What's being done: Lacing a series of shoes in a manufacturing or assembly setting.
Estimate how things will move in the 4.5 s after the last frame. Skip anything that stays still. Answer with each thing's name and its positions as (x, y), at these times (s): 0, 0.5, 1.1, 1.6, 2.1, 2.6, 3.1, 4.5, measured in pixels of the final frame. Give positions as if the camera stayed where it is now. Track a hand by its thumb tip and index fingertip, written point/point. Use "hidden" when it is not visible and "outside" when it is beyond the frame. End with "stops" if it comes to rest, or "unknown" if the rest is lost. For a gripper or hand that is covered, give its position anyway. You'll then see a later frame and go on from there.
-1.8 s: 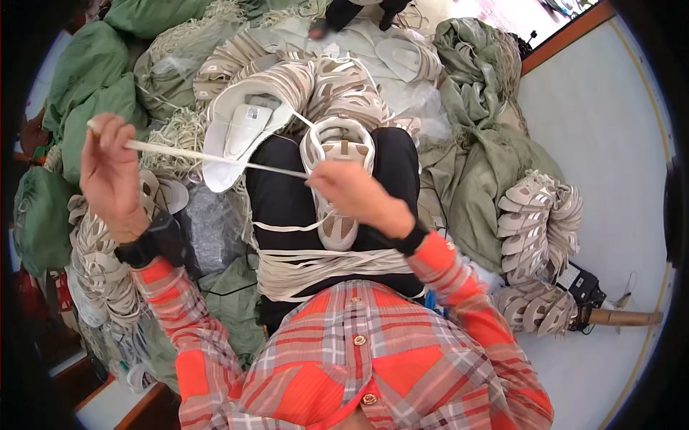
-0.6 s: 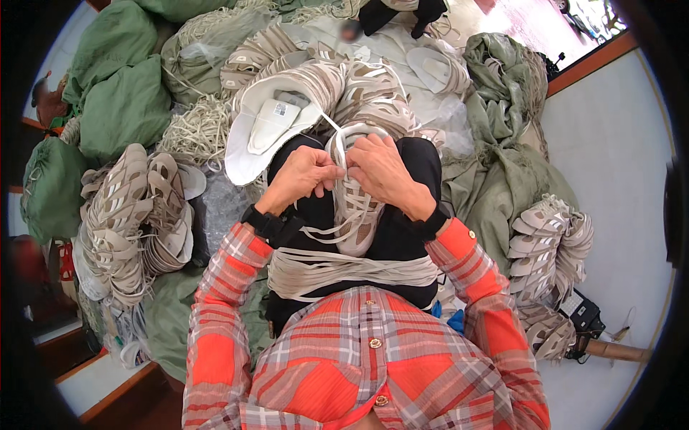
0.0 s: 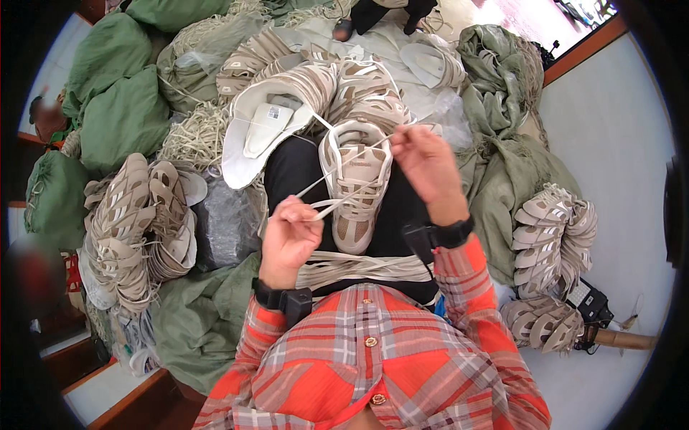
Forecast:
white flat shoelace: (336, 172) (338, 200) (304, 209) (214, 262) (223, 281) (340, 216) (337, 229) (339, 212)
left hand: (291, 197)/(281, 210) (322, 197)/(317, 186) (273, 209)/(278, 206) (115, 304)/(114, 304) (135, 205)/(146, 203) (329, 202)/(324, 206) (328, 201)/(324, 206) (342, 209)/(335, 213)
right hand: (419, 130)/(408, 130) (439, 137)/(436, 130) (328, 222)/(332, 216) (348, 206)/(356, 212) (303, 314)/(301, 304) (347, 231)/(352, 203) (355, 224)/(348, 199) (349, 208)/(353, 207)

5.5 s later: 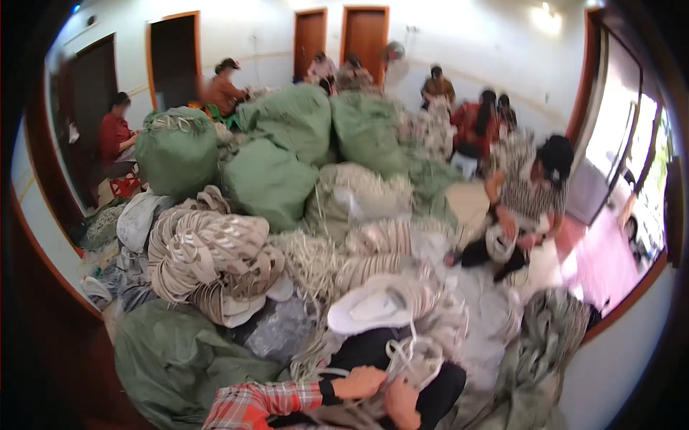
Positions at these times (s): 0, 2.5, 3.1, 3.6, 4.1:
white flat shoelace: (385, 382) outside (402, 391) stops
left hand: (379, 384)/(379, 382) (388, 366)/(402, 356) (395, 388)/(403, 380) (396, 390)/(405, 382) (397, 393)/(407, 383)

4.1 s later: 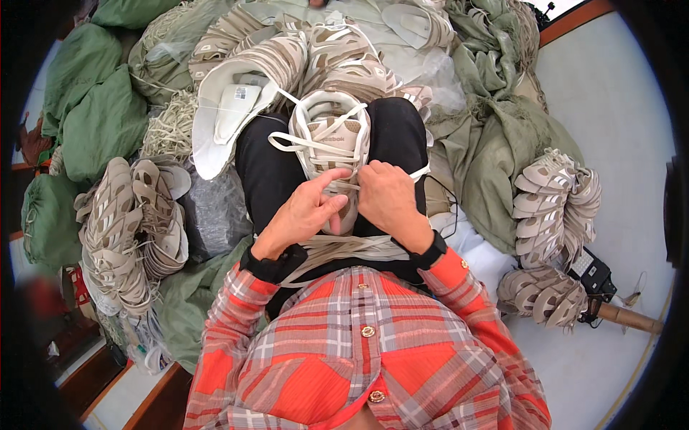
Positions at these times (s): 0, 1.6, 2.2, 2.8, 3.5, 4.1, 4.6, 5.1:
white flat shoelace: (350, 185) (303, 166) (220, 200) (309, 194) (312, 184) (253, 183) (428, 157) (519, 197)
left hand: (344, 200)/(349, 174) (119, 189)/(122, 201) (50, 219)/(49, 205) (301, 169)/(298, 168) (304, 165)/(300, 169) (156, 199)/(151, 171) (295, 193)/(303, 182) (413, 200)/(424, 190)
right hand: (364, 180)/(366, 180) (389, 213)/(399, 206) (300, 199)/(309, 191) (322, 201)/(324, 169) (323, 168)/(319, 160) (363, 127)/(363, 132) (619, 184)/(624, 173) unknown

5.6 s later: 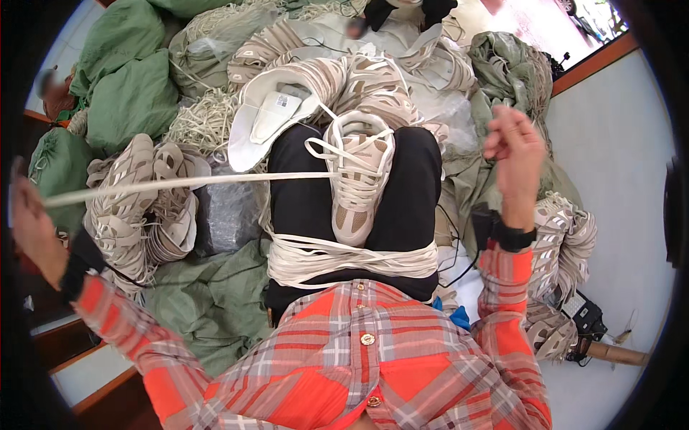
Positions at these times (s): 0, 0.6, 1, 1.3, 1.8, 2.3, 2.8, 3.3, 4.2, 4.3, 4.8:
white flat shoelace: (434, 196) (343, 177) (345, 177) (356, 176) (350, 162) (380, 182) (426, 195) (374, 226) (374, 186) stops

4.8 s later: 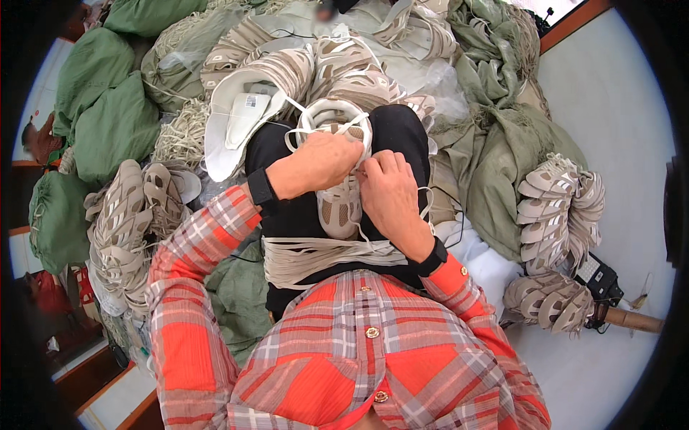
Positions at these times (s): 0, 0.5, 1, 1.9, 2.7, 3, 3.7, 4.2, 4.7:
white flat shoelace: (360, 172) (334, 165) (223, 160) (323, 177) (300, 163) (271, 172) (396, 123) (466, 146) (450, 180)
left hand: (347, 157)/(349, 151) (244, 158)/(250, 159) (77, 180)/(76, 178) (307, 160)/(303, 159) (274, 173)/(282, 186) (204, 184)/(204, 170) (274, 169)/(286, 158) (320, 183)/(318, 158) (400, 193)/(395, 189)
right hand: (356, 177)/(366, 174) (371, 222)/(380, 220) (342, 166)/(340, 155) (340, 166)/(333, 158) (362, 124)/(363, 125) (339, 110)/(335, 115) (528, 83)/(523, 78) (634, 162)/(630, 157) (502, 161)/(508, 155)

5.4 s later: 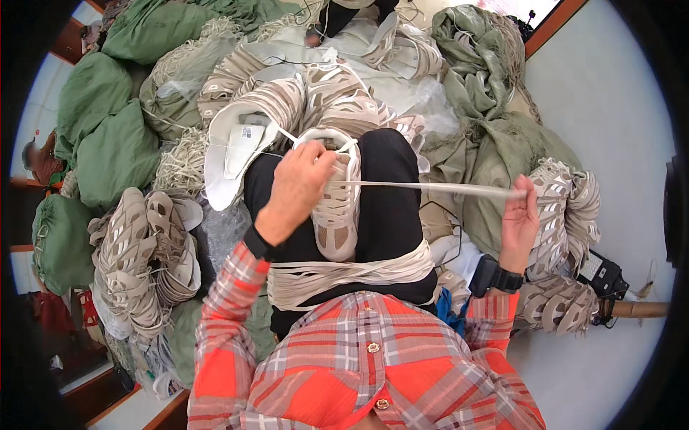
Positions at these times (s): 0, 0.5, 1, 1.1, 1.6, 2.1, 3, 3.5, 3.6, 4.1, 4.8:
white flat shoelace: (431, 186) (363, 215) (353, 195) (349, 192) (325, 181) (325, 181) (290, 181) (289, 184) (306, 193) (353, 186) (339, 195)
left hand: (333, 172)/(335, 164) (301, 200)/(300, 197) (338, 180)/(341, 173) (340, 180)/(342, 176) (313, 161)/(310, 157) (290, 154)/(296, 164) (194, 184)/(192, 183) (239, 200)/(237, 192) (284, 229)/(285, 215) (346, 158)/(337, 158) (289, 206)/(284, 188)
right hand: (525, 190)/(520, 176) (373, 188)/(373, 186) (359, 182)/(363, 182) (357, 180)/(362, 181) (335, 204)/(343, 199) (360, 174)/(365, 184) (365, 215)/(368, 211) (350, 217)/(345, 193) (337, 217)/(324, 191) (349, 182)/(345, 171) (342, 143)/(350, 142)

